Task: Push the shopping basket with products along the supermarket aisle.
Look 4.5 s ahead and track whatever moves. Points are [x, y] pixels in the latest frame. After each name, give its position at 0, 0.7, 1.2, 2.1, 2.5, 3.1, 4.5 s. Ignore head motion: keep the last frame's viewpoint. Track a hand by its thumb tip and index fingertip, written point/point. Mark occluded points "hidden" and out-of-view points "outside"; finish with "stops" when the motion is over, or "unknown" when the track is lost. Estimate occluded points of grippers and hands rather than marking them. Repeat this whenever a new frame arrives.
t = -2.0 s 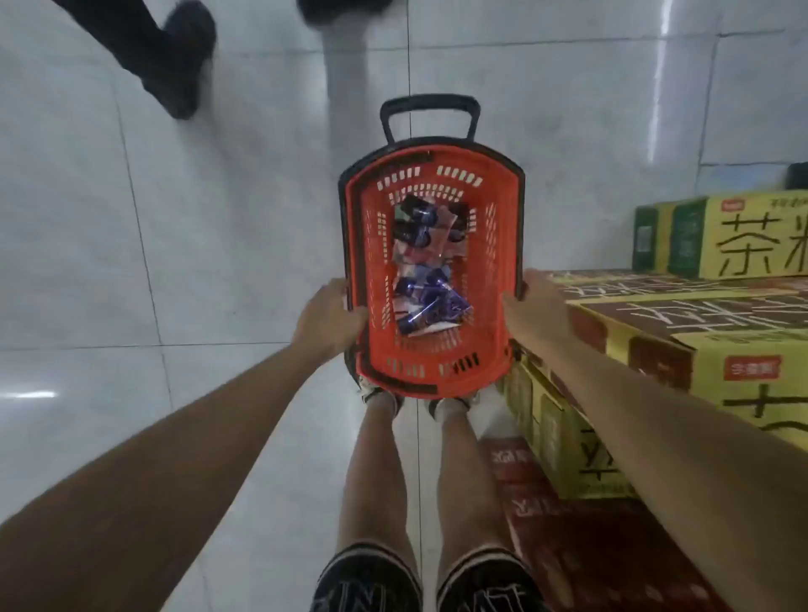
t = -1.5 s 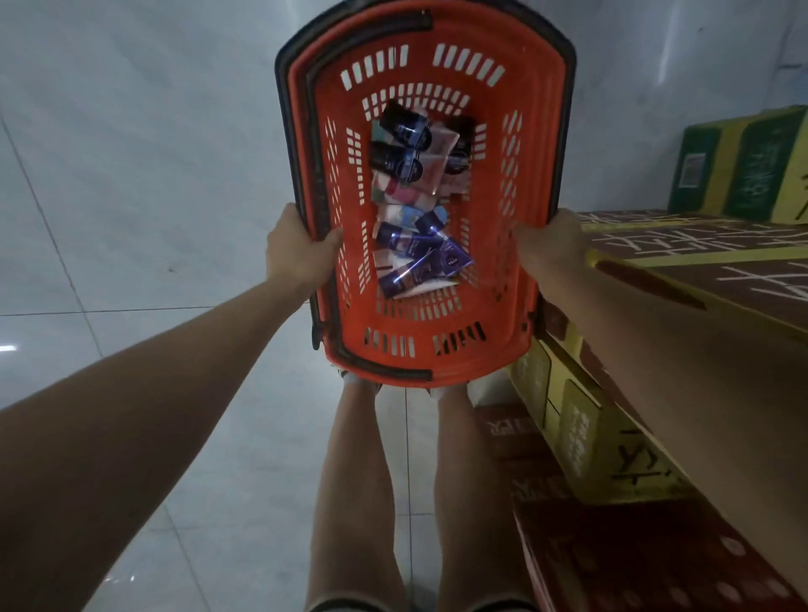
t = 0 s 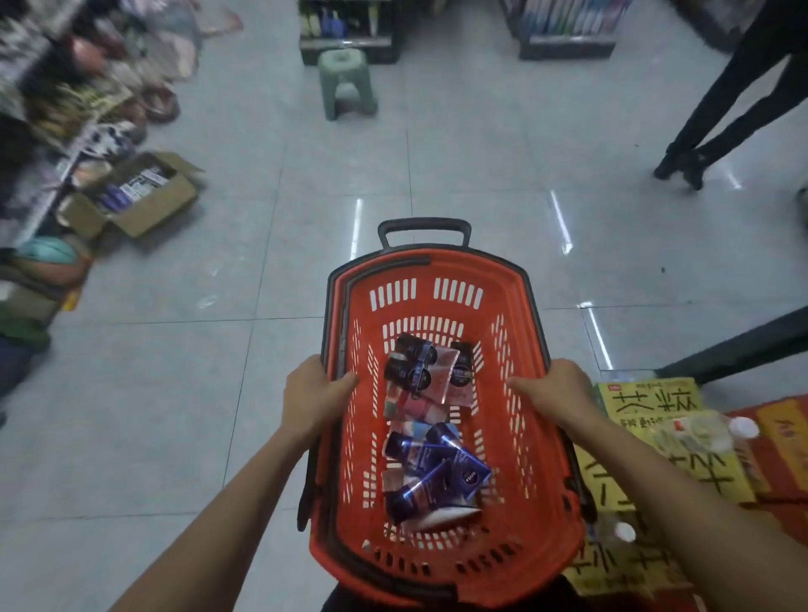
red shopping basket: [439, 429] [417, 406] [442, 308] [453, 163] [419, 104] [429, 50] outside
silver and black Softto tube: [414, 377] [388, 357] [421, 267] [437, 135] [407, 80] [418, 31] outside
blue Nivea Men tube: [422, 495] [394, 472] [427, 354] [449, 190] [408, 128] [420, 69] outside
silver and black Softto tube: [423, 352] [396, 330] [428, 247] [443, 120] [413, 65] [423, 20] outside
blue Nivea Men tube: [415, 452] [388, 431] [420, 325] [437, 174] [404, 113] [416, 58] outside
left hand: [368, 365]/[341, 367] [335, 358]/[312, 357] [377, 264]/[353, 268] [403, 127]/[384, 135] [374, 70]/[359, 79] [389, 22]/[375, 31] outside
right hand: [508, 376]/[530, 378] [487, 355]/[516, 356] [502, 270]/[522, 274] [501, 136]/[518, 145] [466, 80]/[483, 90] [468, 34]/[479, 39] outside

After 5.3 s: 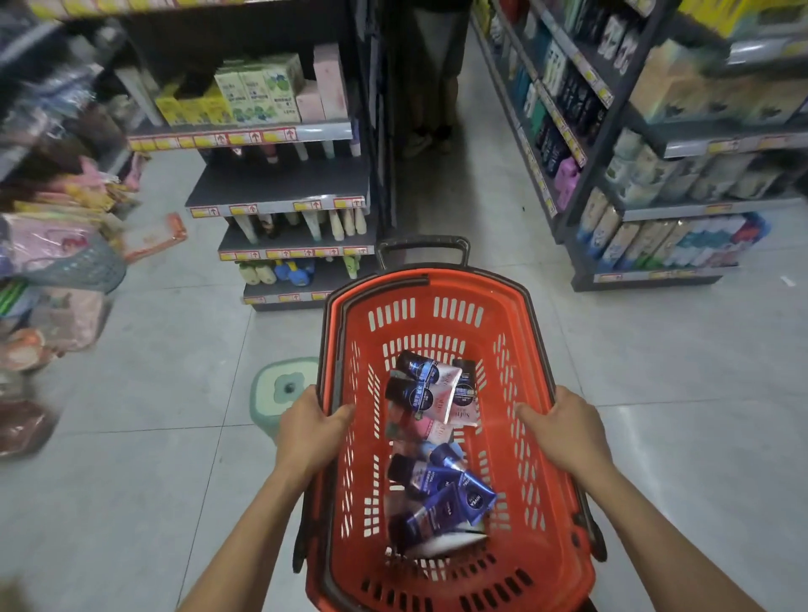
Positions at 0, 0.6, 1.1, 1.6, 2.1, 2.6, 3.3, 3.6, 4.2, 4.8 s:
red shopping basket: [442, 452] [448, 343] [375, 271] [311, 243] [291, 210] [286, 211] [290, 265] [288, 292] [296, 313] [294, 309]
silver and black Softto tube: [418, 396] [428, 285] [339, 219] [265, 202] [248, 180] [240, 194] [242, 257] [250, 282] [266, 307] [262, 303]
blue Nivea Men tube: [429, 519] [443, 382] [362, 299] [307, 263] [306, 215] [306, 210] [297, 266] [296, 289] [306, 312] [303, 307]
silver and black Softto tube: [427, 370] [433, 265] [341, 203] [264, 189] [240, 171] [228, 188] [232, 253] [241, 279] [258, 305] [254, 301]
blue Nivea Men tube: [419, 476] [434, 340] [345, 260] [282, 232] [279, 193] [277, 196] [270, 257] [273, 283] [286, 307] [283, 302]
left hand: [359, 394]/[336, 390] [377, 296]/[360, 297] [303, 238]/[292, 246] [236, 227]/[224, 236] [224, 204]/[218, 214] [231, 212]/[230, 223] [253, 273]/[250, 291] [270, 302]/[265, 304] [284, 325]/[280, 330] [280, 319]/[277, 324]
right hand: [517, 401]/[535, 408] [507, 292]/[520, 295] [413, 222]/[432, 226] [334, 192]/[348, 190] [296, 164]/[308, 158] [274, 170]/[284, 167] [284, 233]/[286, 235] [285, 261]/[286, 260] [294, 282]/[296, 281] [290, 281]/[296, 277]

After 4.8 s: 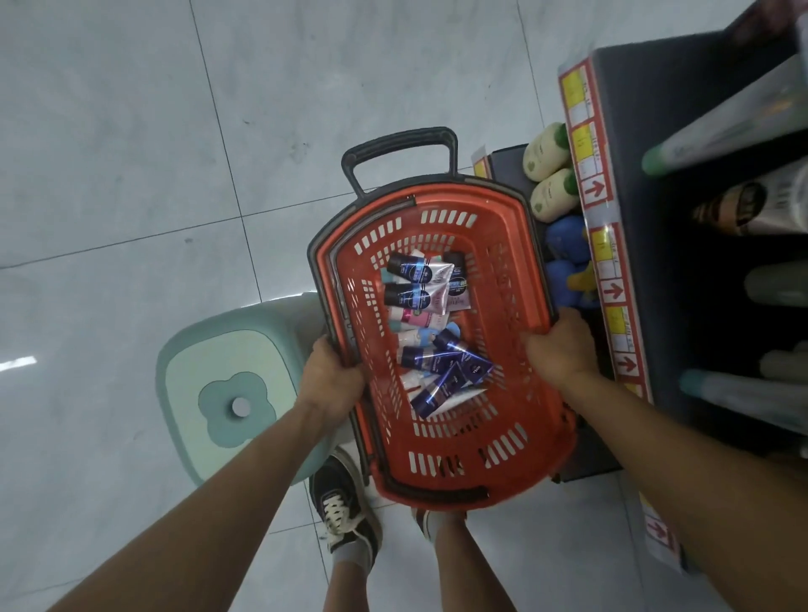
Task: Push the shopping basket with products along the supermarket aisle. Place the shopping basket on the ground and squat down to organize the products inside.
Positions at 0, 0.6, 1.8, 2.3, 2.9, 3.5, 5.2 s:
blue Nivea Men tube: [438, 391] [435, 373] stops
silver and black Softto tube: [418, 269] [395, 298] stops
left hand: [379, 361]/[369, 346] [265, 521]/[287, 460] unknown
right hand: [516, 329]/[537, 327] [554, 477]/[559, 476] unknown

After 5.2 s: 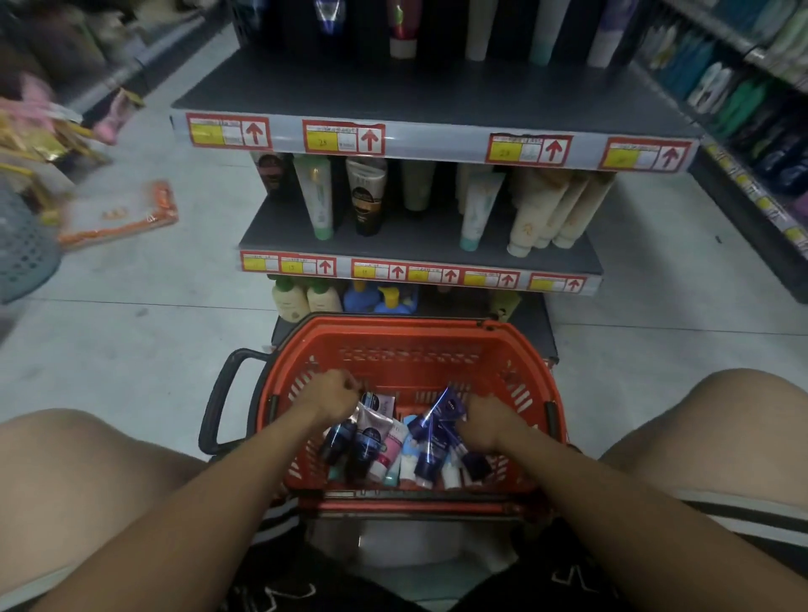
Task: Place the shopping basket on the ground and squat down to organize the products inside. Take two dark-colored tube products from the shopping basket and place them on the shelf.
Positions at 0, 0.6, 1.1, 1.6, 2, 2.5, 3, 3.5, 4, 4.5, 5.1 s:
silver and black Softto tube: [369, 442] [369, 442] [369, 442] [390, 432] [387, 414] [378, 378] [368, 315] [331, 242] [286, 95] [266, 1] [272, 26]
blue Nivea Men tube: [433, 452] [433, 452] [433, 452] [451, 442] [450, 423] [445, 385] [441, 324] [414, 256] [389, 99] [366, 21] [362, 41]
left hand: [348, 394]/[356, 405] [356, 405]/[366, 394] [368, 409]/[361, 399] [389, 431]/[389, 420] [384, 418]/[376, 414] [390, 418]/[371, 388] [390, 348]/[363, 321] [366, 283]/[327, 252] [325, 151]/[275, 107] [308, 58]/[257, 16] [309, 79]/[259, 49]

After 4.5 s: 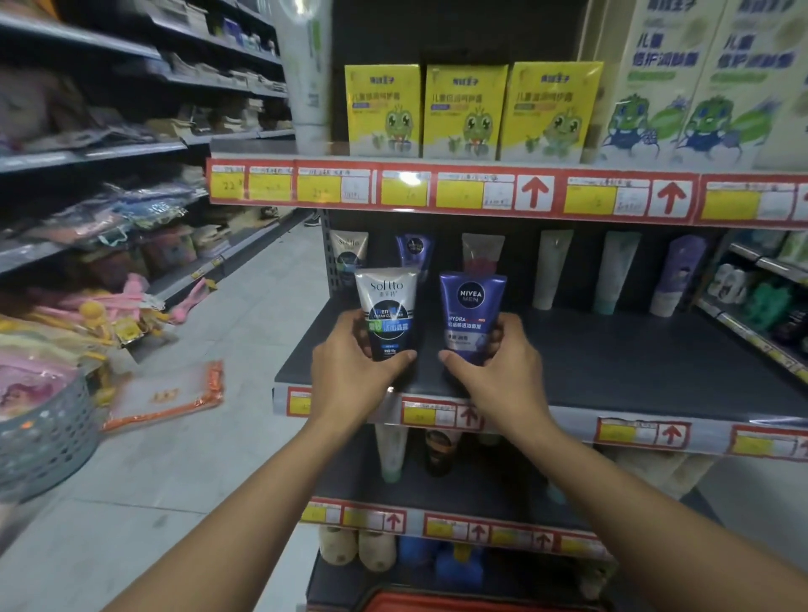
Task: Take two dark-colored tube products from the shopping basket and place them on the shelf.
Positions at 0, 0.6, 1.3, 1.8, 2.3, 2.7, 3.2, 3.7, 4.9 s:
silver and black Softto tube: [388, 314] [384, 322] [353, 275] [352, 270] stops
blue Nivea Men tube: [468, 317] [460, 325] [422, 276] [420, 270] [418, 270] stops
left hand: [415, 349]/[370, 312] [409, 356]/[363, 328] [371, 312]/[338, 297] [373, 298]/[343, 299] [367, 298]/[339, 295] [367, 299]/[334, 291] [366, 305]/[332, 294] [382, 336]/[351, 313] [502, 499]/[491, 470]
right hand: [441, 355]/[478, 325] [437, 371]/[466, 348] [405, 315]/[421, 299] [400, 309]/[427, 293] [399, 308]/[426, 297] [401, 308]/[428, 295] [400, 308]/[428, 299] [443, 329]/[460, 322] [590, 496]/[591, 469]

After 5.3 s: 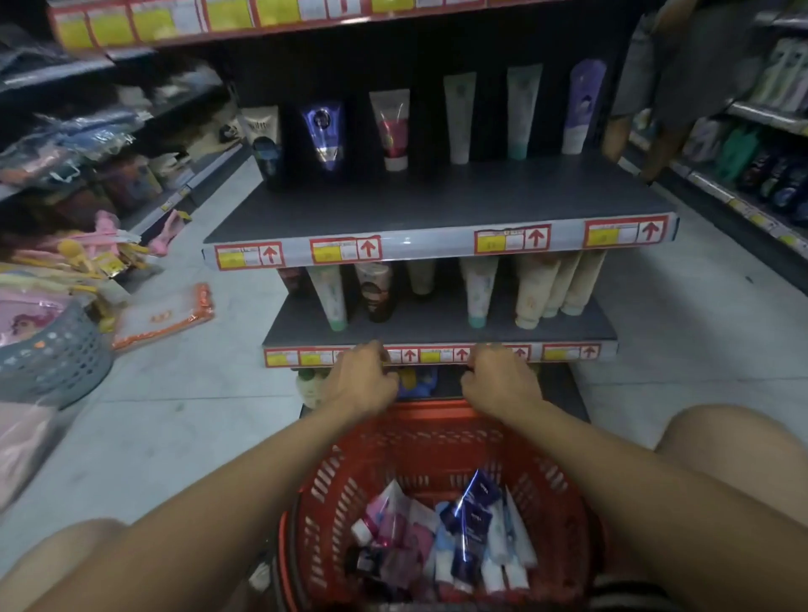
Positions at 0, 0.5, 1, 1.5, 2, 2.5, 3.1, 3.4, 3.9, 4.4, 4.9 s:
silver and black Softto tube: [383, 565] [383, 565] [383, 565] [393, 548] [389, 512] [383, 477] [375, 434] [369, 420] [347, 379] [319, 285] [285, 166]
blue Nivea Men tube: [468, 545] [468, 545] [468, 545] [466, 538] [449, 517] [441, 476] [445, 430] [444, 406] [422, 367] [395, 268] [371, 166]
left hand: [392, 373]/[388, 361] [384, 460]/[379, 452] [384, 551]/[386, 528] [384, 577]/[389, 539] [386, 533]/[396, 527] [401, 509]/[401, 493] [397, 461]/[384, 443] [390, 451]/[376, 425] [379, 416]/[348, 384] [352, 322]/[313, 286] [319, 205]/[275, 172]
right hand: [467, 374]/[475, 367] [473, 446]/[479, 447] [470, 532]/[484, 540] [450, 557]/[466, 544] [448, 553]/[463, 537] [425, 514]/[442, 490] [423, 463]/[452, 447] [424, 438]/[450, 418] [399, 411]/[428, 379] [370, 313]/[406, 280] [346, 211]/[380, 175]

